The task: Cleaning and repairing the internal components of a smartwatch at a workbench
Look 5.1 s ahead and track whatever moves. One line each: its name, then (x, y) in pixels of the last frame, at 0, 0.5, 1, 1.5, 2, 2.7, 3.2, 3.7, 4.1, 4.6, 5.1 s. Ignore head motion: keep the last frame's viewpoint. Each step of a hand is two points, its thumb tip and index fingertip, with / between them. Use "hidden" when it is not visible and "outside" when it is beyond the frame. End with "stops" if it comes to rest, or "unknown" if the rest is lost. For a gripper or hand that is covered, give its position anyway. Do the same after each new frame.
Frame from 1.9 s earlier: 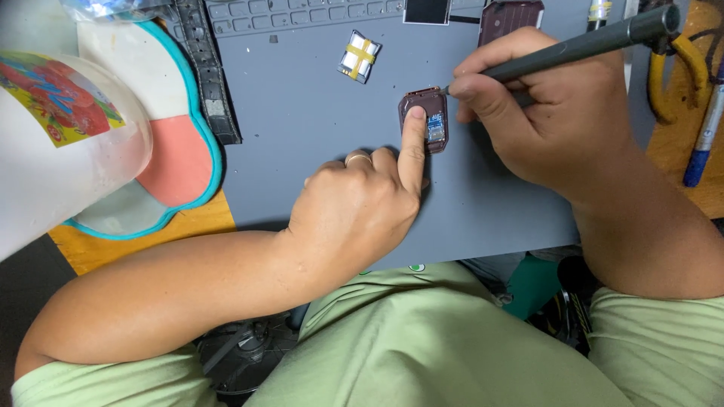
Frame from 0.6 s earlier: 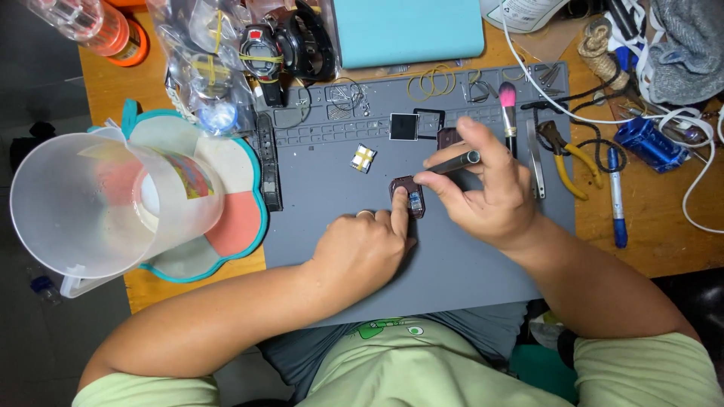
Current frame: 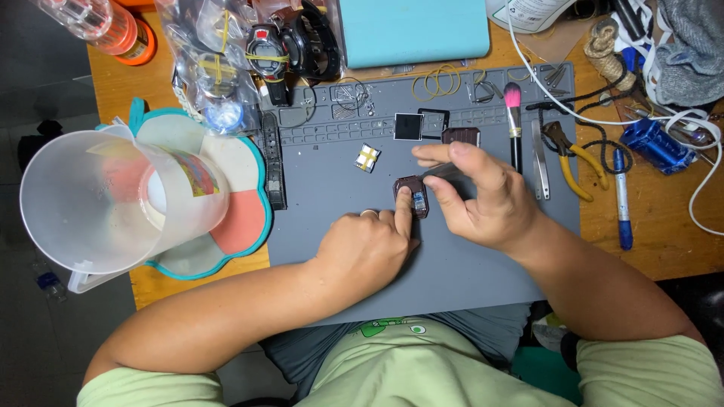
dark grey precision screwdriver: (445, 171) (442, 170) (442, 167) (440, 168) (439, 165) (438, 169) (438, 169) (445, 156) (440, 170) (444, 164) (444, 163)
right hand: (429, 180)/(452, 139) (431, 179)/(452, 140) (438, 173)/(455, 140) (435, 173)/(448, 142) (427, 176)/(447, 141) (431, 173)/(439, 149) (427, 177)/(447, 146) (438, 168)/(460, 127) (431, 177)/(444, 145) (435, 174)/(451, 142) (433, 171)/(451, 140)

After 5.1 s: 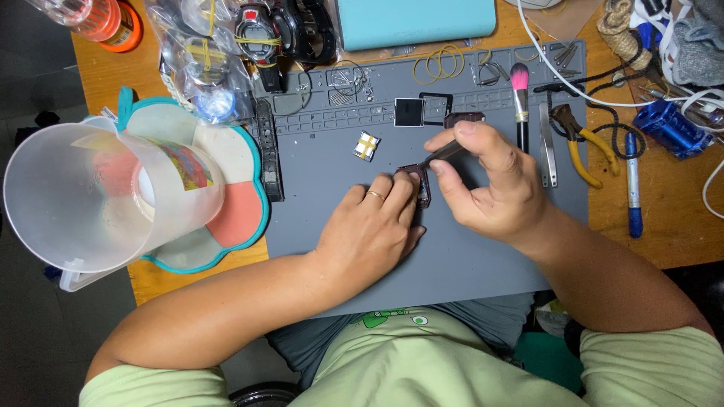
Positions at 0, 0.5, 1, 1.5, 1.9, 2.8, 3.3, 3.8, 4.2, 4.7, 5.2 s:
dark grey precision screwdriver: (447, 150) (459, 136) (469, 117) (467, 116) (467, 117) (452, 129) (449, 136) (431, 159) (434, 146) (439, 132) (440, 131)
left hand: (420, 230)/(412, 180) (421, 230)/(414, 175) (422, 228)/(415, 173) (422, 226)/(416, 173) (422, 226)/(417, 173) (414, 225)/(422, 192) stops
right hand: (435, 159)/(454, 126) (444, 151)/(482, 104) (443, 141)/(496, 79) (459, 134)/(502, 75) (454, 133)/(500, 78) (443, 147)/(488, 94) (436, 152)/(482, 103) (418, 174)/(449, 144) (427, 165)/(457, 127) (434, 149)/(475, 97) (429, 144)/(474, 95)

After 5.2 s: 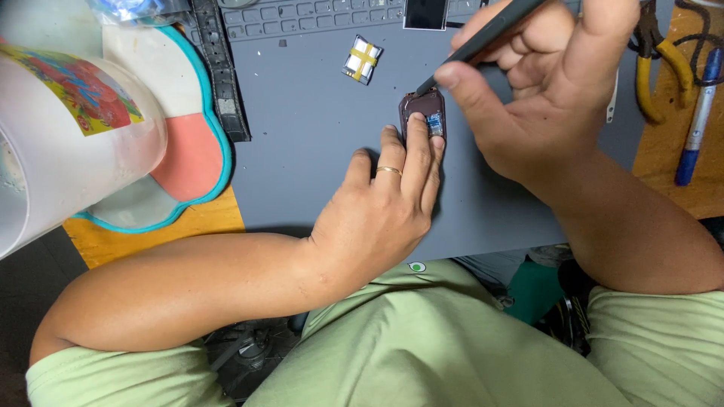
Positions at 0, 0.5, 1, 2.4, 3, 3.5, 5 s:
dark grey precision screwdriver: (482, 40) (479, 37) (483, 38) (494, 43) (491, 59) (491, 55) (491, 41)
right hand: (457, 63)/outside (466, 57)/outside (455, 70)/outside (476, 71)/outside (460, 89)/(566, 2) (460, 93)/outside (465, 68)/outside

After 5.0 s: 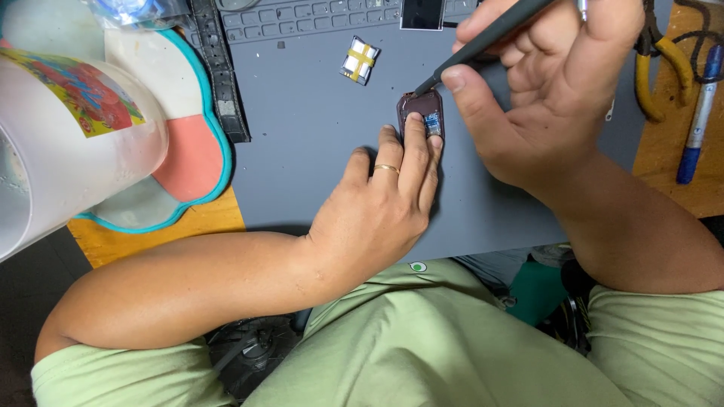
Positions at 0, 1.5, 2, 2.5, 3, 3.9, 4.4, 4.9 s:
dark grey precision screwdriver: (484, 40) (481, 39) (478, 41) (479, 41) (482, 42) (486, 49) stops
right hand: (460, 67)/outside (456, 75)/outside (457, 71)/outside (459, 65)/outside (464, 61)/outside (452, 83)/outside (454, 84)/(567, 5) (449, 87)/(556, 5)

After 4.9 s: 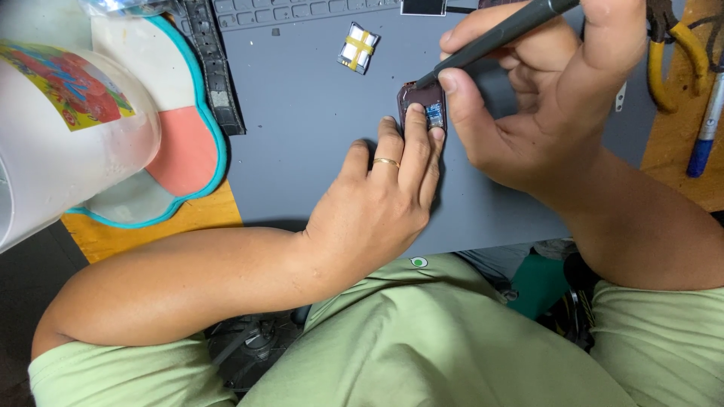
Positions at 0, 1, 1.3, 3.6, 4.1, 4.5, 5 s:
dark grey precision screwdriver: (496, 37) (489, 35) (512, 21) hidden hidden hidden (530, 26)
maroon smartwatch case with circuit board: (422, 110) (422, 110) (425, 108) (437, 95) (455, 114) (447, 121) (446, 113)
left hand: (422, 174)/(438, 129) (423, 175)/(439, 130) (423, 169)/(433, 128) (415, 106)/(414, 75) (444, 145)/(456, 131) (432, 156)/(441, 157) (434, 152)/(451, 141)
right hand: (453, 76)/outside (462, 66)/outside (512, 28)/outside unknown

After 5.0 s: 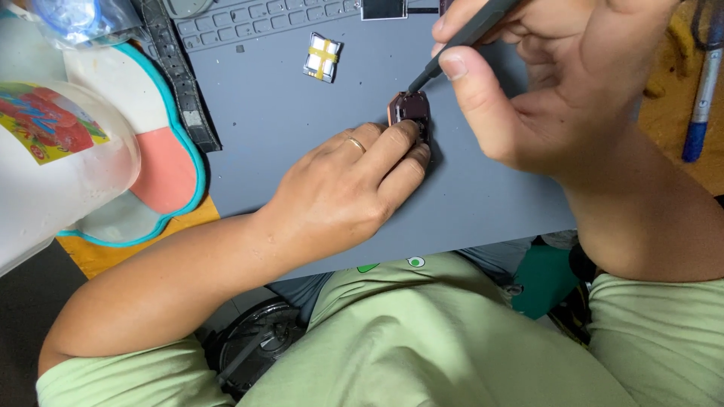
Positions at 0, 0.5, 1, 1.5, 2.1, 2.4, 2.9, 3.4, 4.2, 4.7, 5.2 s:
dark grey precision screwdriver: (471, 32) (473, 29) (460, 31) (447, 35) (440, 44) (443, 40) (441, 41) (431, 36) hidden hidden (449, 55)
maroon smartwatch case with circuit board: (409, 120) (416, 126) (420, 125) (419, 125) (415, 133) (417, 136) (415, 134) (409, 124) (403, 127) (403, 127) (410, 124)
left hand: (401, 159)/(418, 147) (408, 162)/(415, 156) (405, 165)/(417, 158) (394, 159)/(408, 157) (397, 167)/(402, 169) (399, 171)/(404, 170) (395, 169)/(403, 167) (409, 168)/(394, 139) (371, 88)/(374, 80) (373, 90)/(376, 50) (422, 159)/(389, 86)
right hand: (461, 37)/outside (459, 45)/(453, 41) (469, 27)/(458, 28) (461, 9)/(441, 39) (444, 19)/(442, 54) (444, 9)/(447, 67) (441, 2)/(448, 73) (459, 17)/(440, 62) unknown

